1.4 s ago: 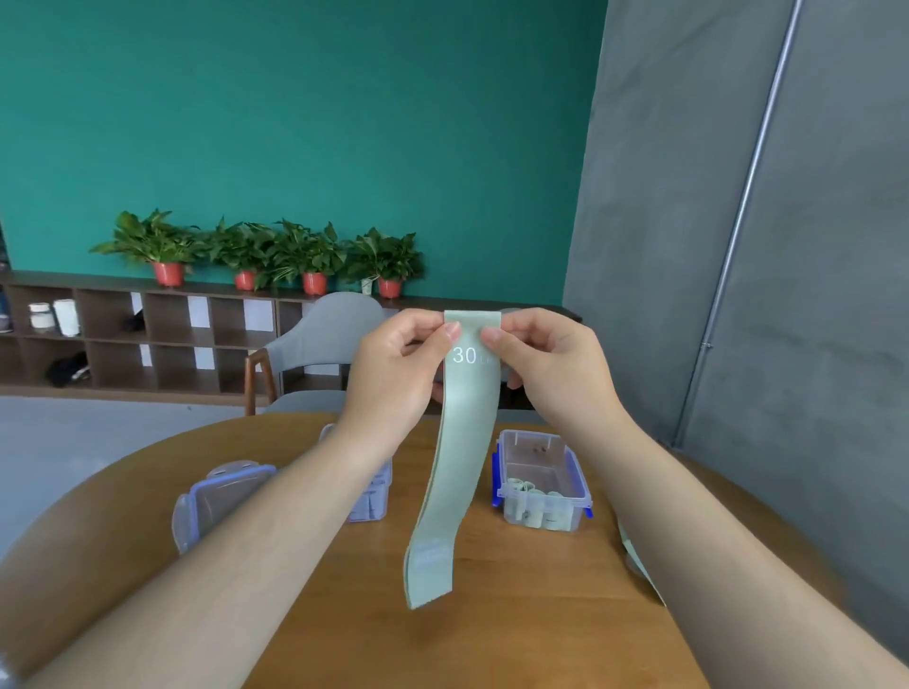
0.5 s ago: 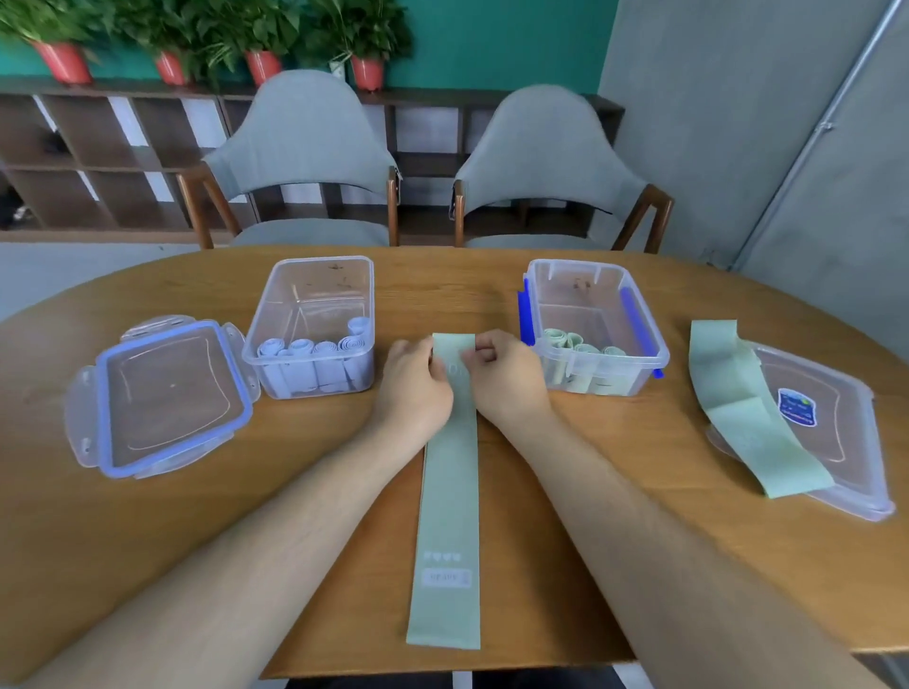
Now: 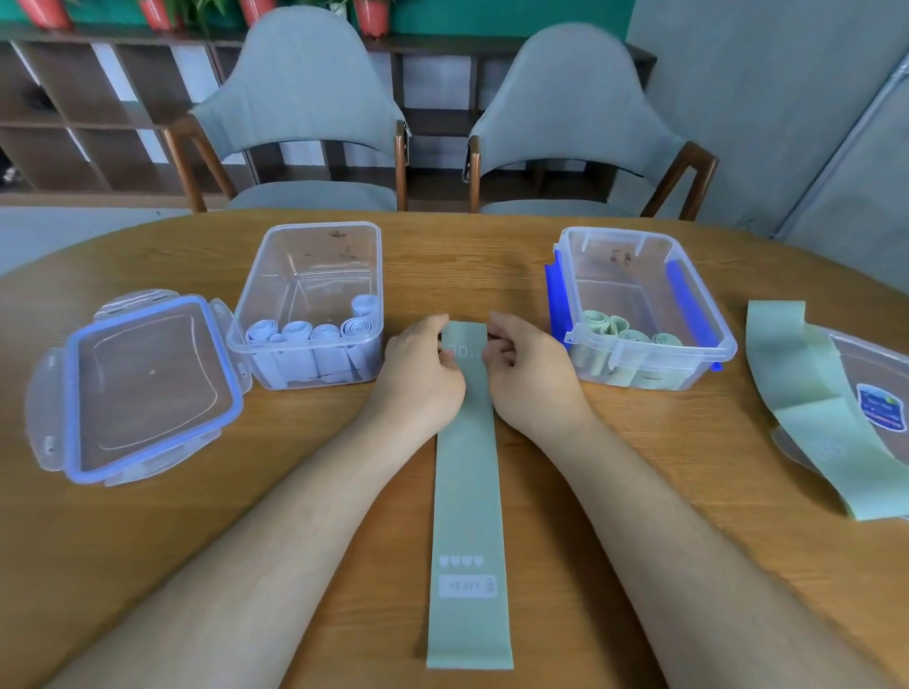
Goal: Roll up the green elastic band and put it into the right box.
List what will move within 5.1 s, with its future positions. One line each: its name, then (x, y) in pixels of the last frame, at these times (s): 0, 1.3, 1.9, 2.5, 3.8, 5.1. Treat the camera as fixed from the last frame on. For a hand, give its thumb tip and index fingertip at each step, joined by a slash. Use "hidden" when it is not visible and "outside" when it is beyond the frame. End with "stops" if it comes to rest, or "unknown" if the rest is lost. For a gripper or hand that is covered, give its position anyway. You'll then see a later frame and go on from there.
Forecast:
green elastic band: (467, 476) (471, 454) (470, 455) (470, 449) (469, 463) (463, 489)
left hand: (440, 349)/(440, 312) (443, 363)/(459, 365) (450, 381)/(460, 369) (459, 402)/(452, 371) (449, 484)/(459, 449) (449, 608)/(467, 561)
right hand: (496, 346)/(494, 309) (480, 369)/(470, 382) (481, 372)/(487, 395) (491, 414)/(485, 374) (487, 494)/(471, 464) (501, 612)/(469, 584)

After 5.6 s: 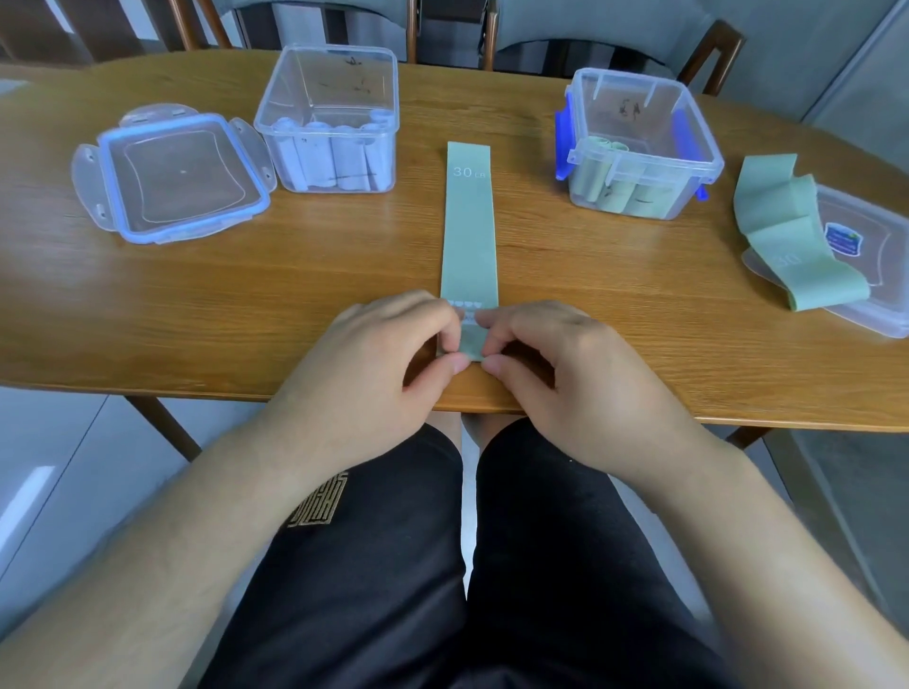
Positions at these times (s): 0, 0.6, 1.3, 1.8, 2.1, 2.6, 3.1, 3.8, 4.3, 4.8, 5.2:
green elastic band: (470, 249) (468, 242) (469, 243) (468, 239) (469, 240) (467, 237) (467, 234) (469, 230) (470, 227) (470, 220) (470, 218)
left hand: (464, 357)/(450, 358) (463, 327)/(452, 335) (445, 327)/(450, 335) (434, 327)/(453, 318) (444, 320)/(453, 319) (447, 316)/(456, 303) (447, 306)/(458, 295) (447, 285)/(459, 274) (455, 267)/(466, 258) (454, 256)/(457, 257) (461, 239)/(467, 230)
right hand: (495, 361)/(492, 360) (487, 332)/(492, 339) (504, 337)/(486, 341) (507, 337)/(488, 322) (509, 326)/(493, 320) (514, 319)/(491, 318) (506, 305)/(488, 295) (506, 292)/(483, 284) (504, 279)/(476, 259) (501, 260)/(479, 255) (499, 248)/(481, 237)

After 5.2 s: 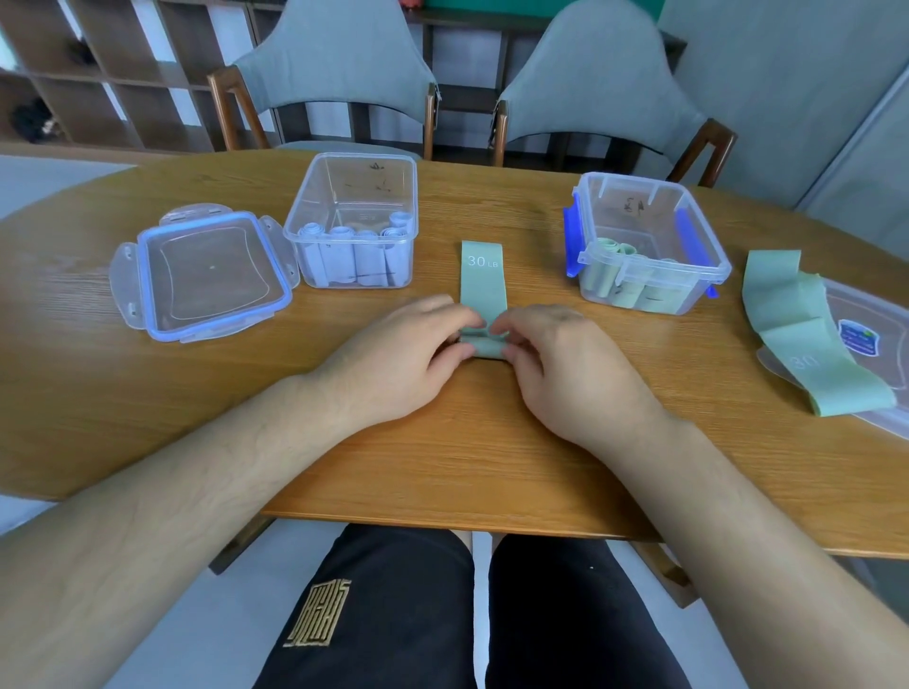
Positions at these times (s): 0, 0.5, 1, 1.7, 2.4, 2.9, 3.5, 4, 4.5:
green elastic band: (484, 318) (486, 328) (488, 373) (491, 345) (486, 320) (499, 348) (498, 395) (500, 368) (505, 365)
left hand: (475, 340)/(481, 330) (478, 356)/(476, 345) (482, 405)/(487, 395) (485, 355)/(489, 345) (484, 334)/(481, 313) (490, 365)/(480, 341) (498, 401)/(497, 384) (494, 384)/(498, 355) (513, 384)/(504, 354)
right hand: (513, 347)/(495, 336) (505, 365)/(493, 347) (502, 407)/(485, 392) (505, 371)/(505, 352) (504, 318)/(497, 309) (516, 363)/(512, 336) (521, 394)/(514, 366) (508, 390)/(504, 355) (521, 374)/(511, 345)

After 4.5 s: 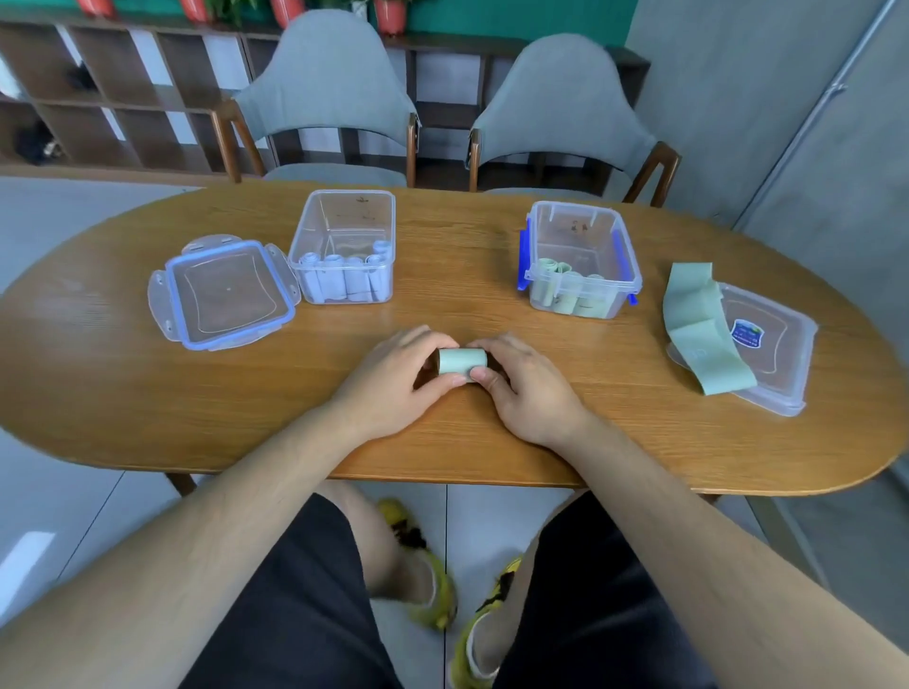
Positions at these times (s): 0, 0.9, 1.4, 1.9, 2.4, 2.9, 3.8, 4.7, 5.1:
green elastic band: (462, 362) (480, 337) (520, 328) (597, 285) (605, 262) (610, 281) (607, 287) (612, 282) (614, 282)
left hand: (465, 376)/(461, 354) (480, 330)/(473, 342) (522, 324)/(514, 332) (594, 301)/(598, 276) (596, 293)/(605, 265) (595, 287)/(602, 270) (596, 286)/(602, 265) (598, 288)/(603, 276) (598, 288)/(601, 274)
right hand: (474, 369)/(468, 346) (498, 334)/(486, 342) (539, 329)/(528, 334) (618, 285)/(615, 279) (629, 251)/(593, 242) (626, 271)/(598, 270) (627, 263)/(595, 269) (619, 270)/(606, 261) (623, 263)/(595, 266)

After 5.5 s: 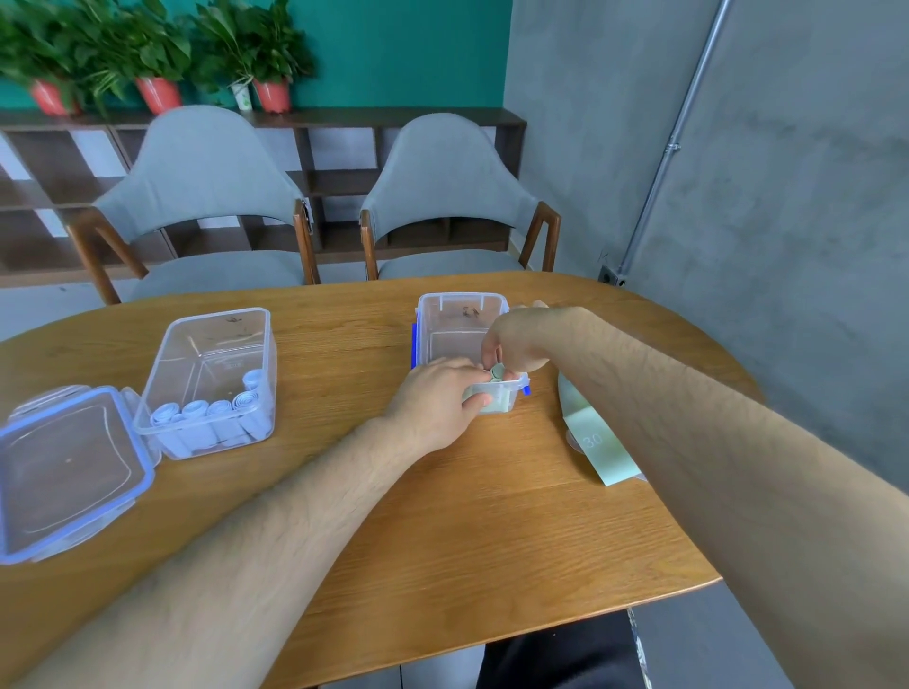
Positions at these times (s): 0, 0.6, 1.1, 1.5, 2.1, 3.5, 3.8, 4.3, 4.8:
green elastic band: (592, 429) (592, 429) (592, 429) (592, 429) (592, 429) (630, 336) (618, 302) (362, 330) (349, 484)
left hand: (488, 388)/(490, 368) (487, 388)/(488, 364) (487, 388)/(489, 364) (486, 388)/(488, 363) (492, 377)/(496, 368) (640, 261)/(629, 275) (614, 118)/(610, 144) (339, 197)/(348, 231) (284, 269)/(311, 289)
right hand: (505, 374)/(482, 366) (498, 374)/(501, 348) (516, 363)/(489, 373) (509, 362)/(500, 369) (502, 356)/(490, 369) (661, 272)/(662, 263) (659, 126)/(654, 131) (376, 186)/(385, 207) (322, 262)/(332, 284)

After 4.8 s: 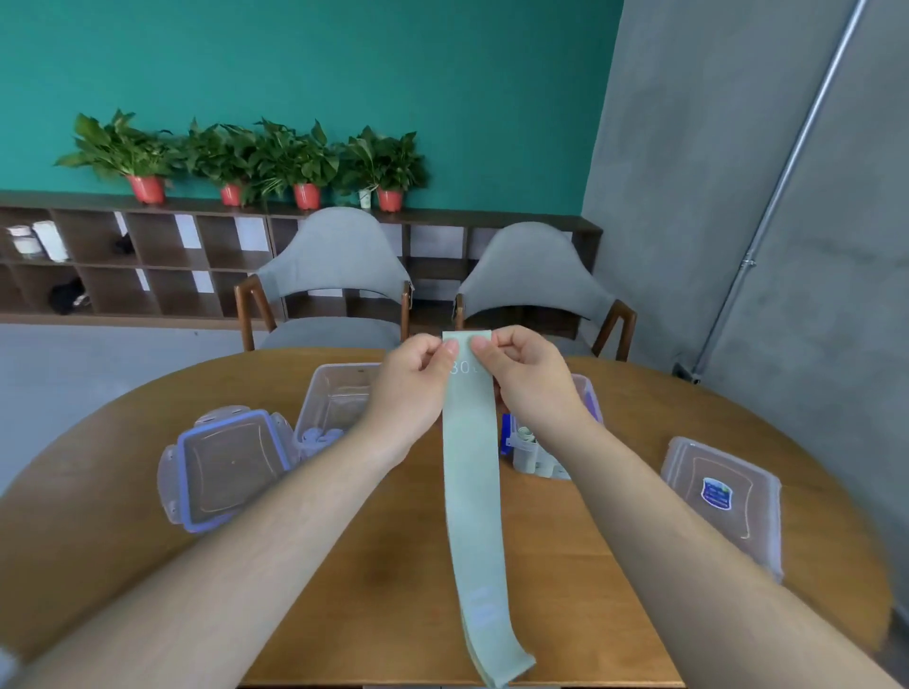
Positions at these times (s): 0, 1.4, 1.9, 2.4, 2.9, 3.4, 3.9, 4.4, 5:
green elastic band: (474, 504) (444, 527) (442, 522) (441, 522) (442, 520) (443, 520) (440, 519) (440, 516) (436, 511)
left hand: (449, 337)/(460, 353) (426, 450)/(431, 433) (425, 451)/(431, 434) (423, 460)/(428, 444) (425, 479)/(433, 471) (428, 490)/(432, 467) (421, 514)/(427, 488) (421, 532)/(427, 501) (419, 563)/(426, 524)
right hand: (478, 335)/(479, 351) (458, 454)/(460, 432) (450, 454)/(442, 436) (446, 462)/(445, 444) (453, 483)/(445, 478) (457, 497)/(452, 468) (469, 520)/(458, 491) (464, 541)/(458, 507) (460, 564)/(455, 525)

